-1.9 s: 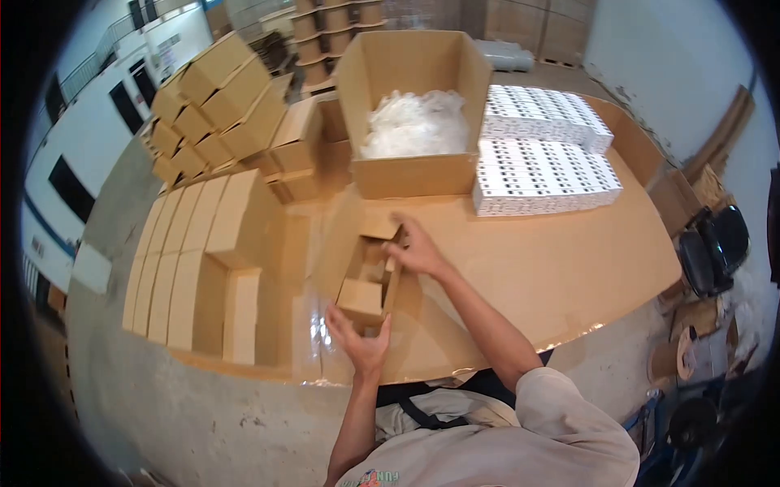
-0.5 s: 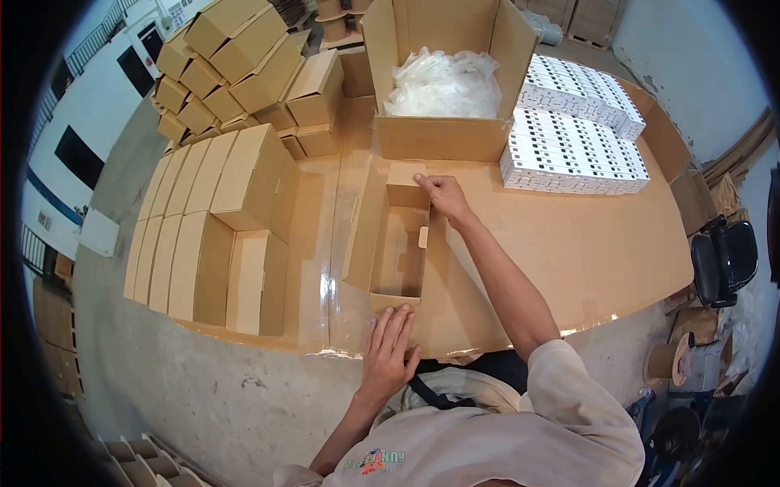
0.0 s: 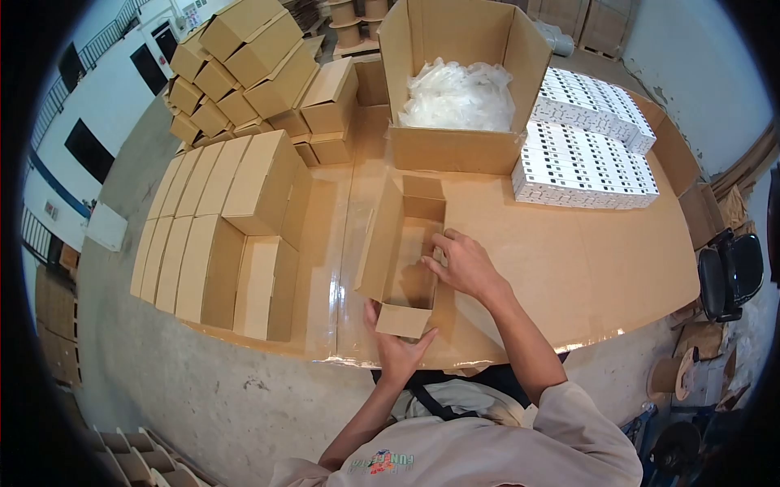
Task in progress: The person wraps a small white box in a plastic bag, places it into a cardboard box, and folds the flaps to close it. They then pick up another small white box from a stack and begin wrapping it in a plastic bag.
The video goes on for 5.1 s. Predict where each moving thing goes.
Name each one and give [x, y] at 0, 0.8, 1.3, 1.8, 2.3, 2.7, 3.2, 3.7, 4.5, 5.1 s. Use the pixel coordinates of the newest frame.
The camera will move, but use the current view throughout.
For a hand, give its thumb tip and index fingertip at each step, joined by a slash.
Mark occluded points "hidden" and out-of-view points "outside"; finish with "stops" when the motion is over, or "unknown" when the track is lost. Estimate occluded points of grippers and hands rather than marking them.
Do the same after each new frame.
small open cardboard box: [408, 253] [368, 200] [372, 193] [365, 185] stops
small white box: [642, 140] [642, 140] [642, 140] [642, 140] [642, 140] [642, 140] [642, 140] [645, 141] [640, 156] [556, 157]
left hand: [433, 329]/[381, 299] [399, 246]/[353, 232] [399, 237]/[359, 226] [404, 260]/[349, 237] [452, 283]/[445, 256] [478, 237]/[474, 218] [486, 214]/[485, 197] [485, 213]/[485, 199] [490, 212]/[488, 197] [470, 199]/[464, 186]
right hand: [431, 257]/[434, 244] [464, 260]/[468, 246] [464, 263]/[468, 246] [464, 266]/[468, 247] [523, 256]/[529, 234] [620, 196]/[628, 179] [643, 154]/[650, 133] [646, 153]/[651, 137] [643, 159]/[647, 150] [557, 162]/[564, 151]

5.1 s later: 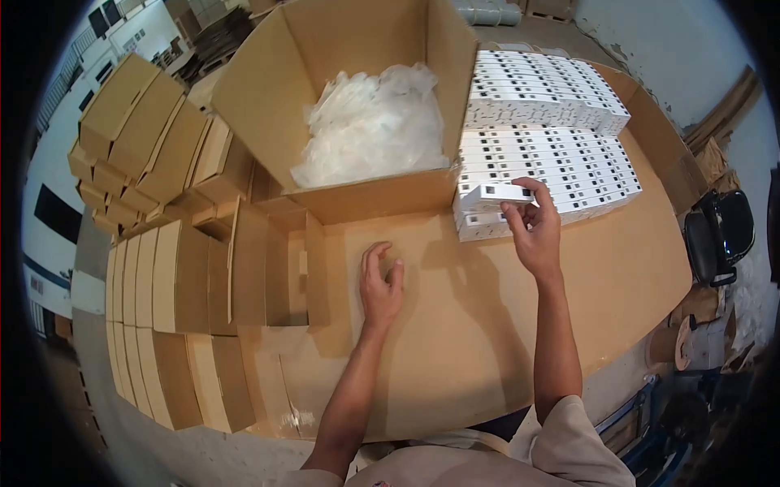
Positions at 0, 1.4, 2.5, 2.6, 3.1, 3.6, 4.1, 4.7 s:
small white box: [502, 196] [398, 239] [391, 245] stops
clear plastic bag: hidden hidden hidden hidden [363, 129] [337, 182] [395, 294] [395, 289]
left hand: [397, 260]/[387, 245] [377, 251]/[370, 234] [364, 189]/[358, 174] [374, 153]/[367, 140] [368, 126]/[361, 134] [340, 186]/[334, 168] [391, 306]/[397, 285] [371, 281]/[381, 288]
right hand: [505, 203]/[513, 186] [414, 250]/[424, 232] [427, 257]/[432, 222] [426, 256]/[432, 222] [424, 257]/[430, 224] [431, 257]/[439, 229] [411, 294]/[410, 284] [409, 295]/[413, 286]

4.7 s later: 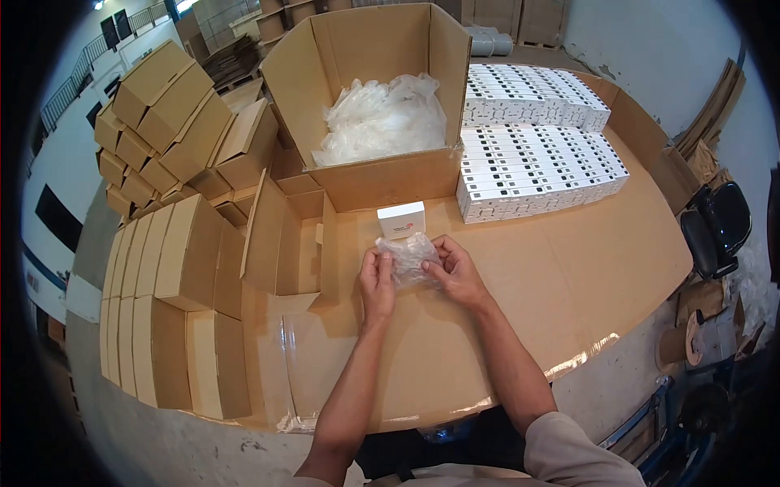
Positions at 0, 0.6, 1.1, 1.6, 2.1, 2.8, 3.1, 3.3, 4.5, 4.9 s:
clear plastic bag: [407, 258] [415, 268] [410, 274] [416, 266] [421, 252] [415, 269] [413, 280] [412, 280] [406, 259] [412, 272]
left hand: [385, 250]/[393, 259] [394, 252]/[397, 261] [371, 250]/[383, 267] [383, 251]/[391, 260] [397, 254]/[401, 262] [382, 251]/[382, 250] [382, 250]/[381, 250] [379, 250]/[376, 247] [377, 247]/[385, 245] [388, 250]/[394, 257]
right hand: [421, 263]/[424, 255] [435, 240]/[434, 257] [441, 239]/[441, 266] [437, 238]/[435, 252] [448, 234]/[445, 245] [436, 240]/[438, 255] [433, 243]/[434, 257] [434, 241]/[436, 257] [428, 249]/[434, 266] [427, 247]/[425, 257]

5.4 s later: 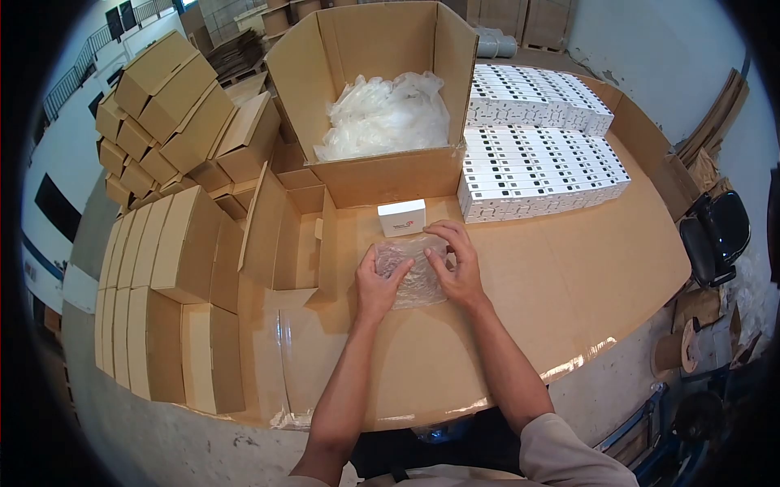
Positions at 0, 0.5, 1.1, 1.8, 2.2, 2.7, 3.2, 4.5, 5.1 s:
small white box: [402, 218] [402, 218] [402, 218] [402, 218] [402, 217] [413, 209] [416, 203] [417, 236] [413, 239]
left hand: [411, 260]/[398, 251] [414, 264]/[399, 253] [416, 272]/[404, 259] [423, 277]/[410, 259] [419, 275]/[404, 256] [418, 277]/[403, 258] [420, 279]/[406, 258] [420, 273]/[404, 250] [402, 251]/[397, 251]
right hand: [427, 250]/[427, 235] [425, 261]/[428, 252] [416, 270]/[414, 259] [422, 222]/[418, 214] [423, 222]/[420, 201] [432, 216]/[438, 201] [444, 211]/[452, 206] [441, 221]/[447, 217] [429, 249]/[434, 215]

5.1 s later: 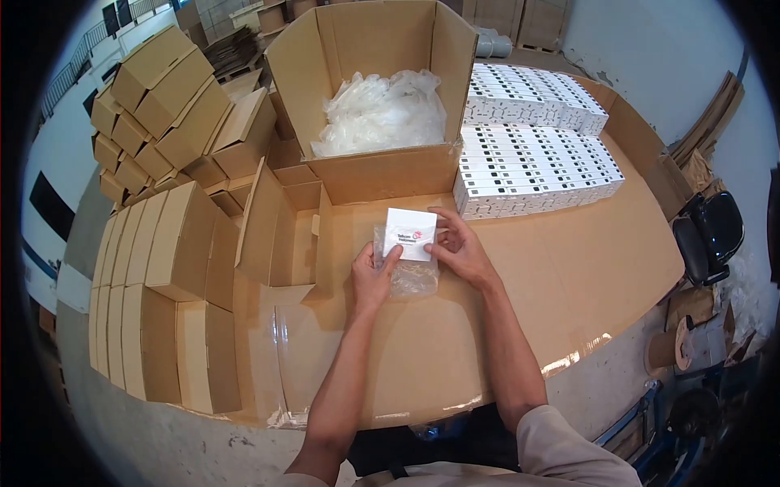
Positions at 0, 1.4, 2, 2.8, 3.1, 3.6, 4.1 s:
small white box: [409, 235] [413, 264] [413, 263] stops
left hand: [399, 248]/[394, 248] [398, 247]/[398, 244] [382, 243]/[391, 242] [399, 250]/[398, 243] [394, 246]/[390, 247] stops
right hand: [426, 245]/[431, 212] [430, 246]/[430, 242] [429, 243]/[430, 232] [425, 250]/[423, 245] [429, 244]/[432, 248] [432, 239]/[441, 244] [427, 264]/[419, 249]

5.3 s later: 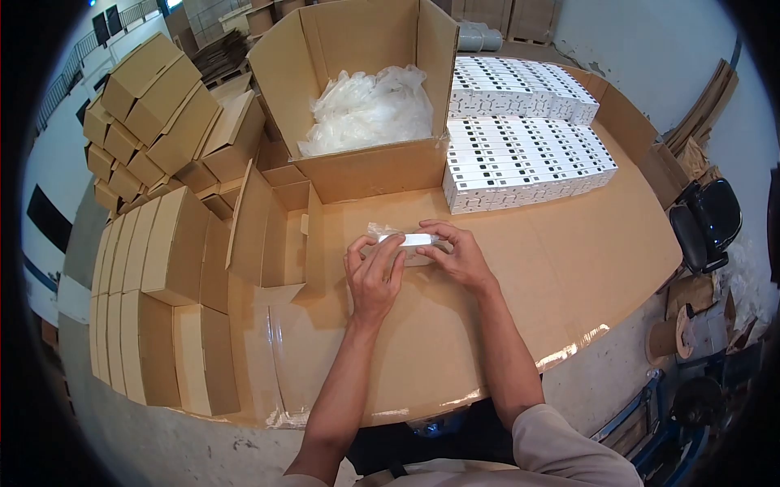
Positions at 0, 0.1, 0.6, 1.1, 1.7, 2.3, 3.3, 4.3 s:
small white box: [412, 248] [412, 249] [407, 251] [405, 249] [345, 191] [275, 178] [283, 188] [290, 198]
clear plastic bag: [408, 246] [408, 246] [407, 251] [405, 249] [341, 192] [273, 179] [280, 187] [290, 197]
left hand: [401, 255]/[399, 241] [400, 254]/[398, 239] [397, 255]/[389, 240] [396, 258]/[377, 233] [389, 348]/[367, 317] [386, 360]/[370, 332] unknown
right hand: [419, 251]/[418, 235] [420, 252]/[418, 235] [420, 254]/[417, 234] [420, 252]/[417, 229] [370, 195]/[366, 174] [300, 178]/[291, 165] [302, 183]/[289, 174] [316, 203]/[302, 193]

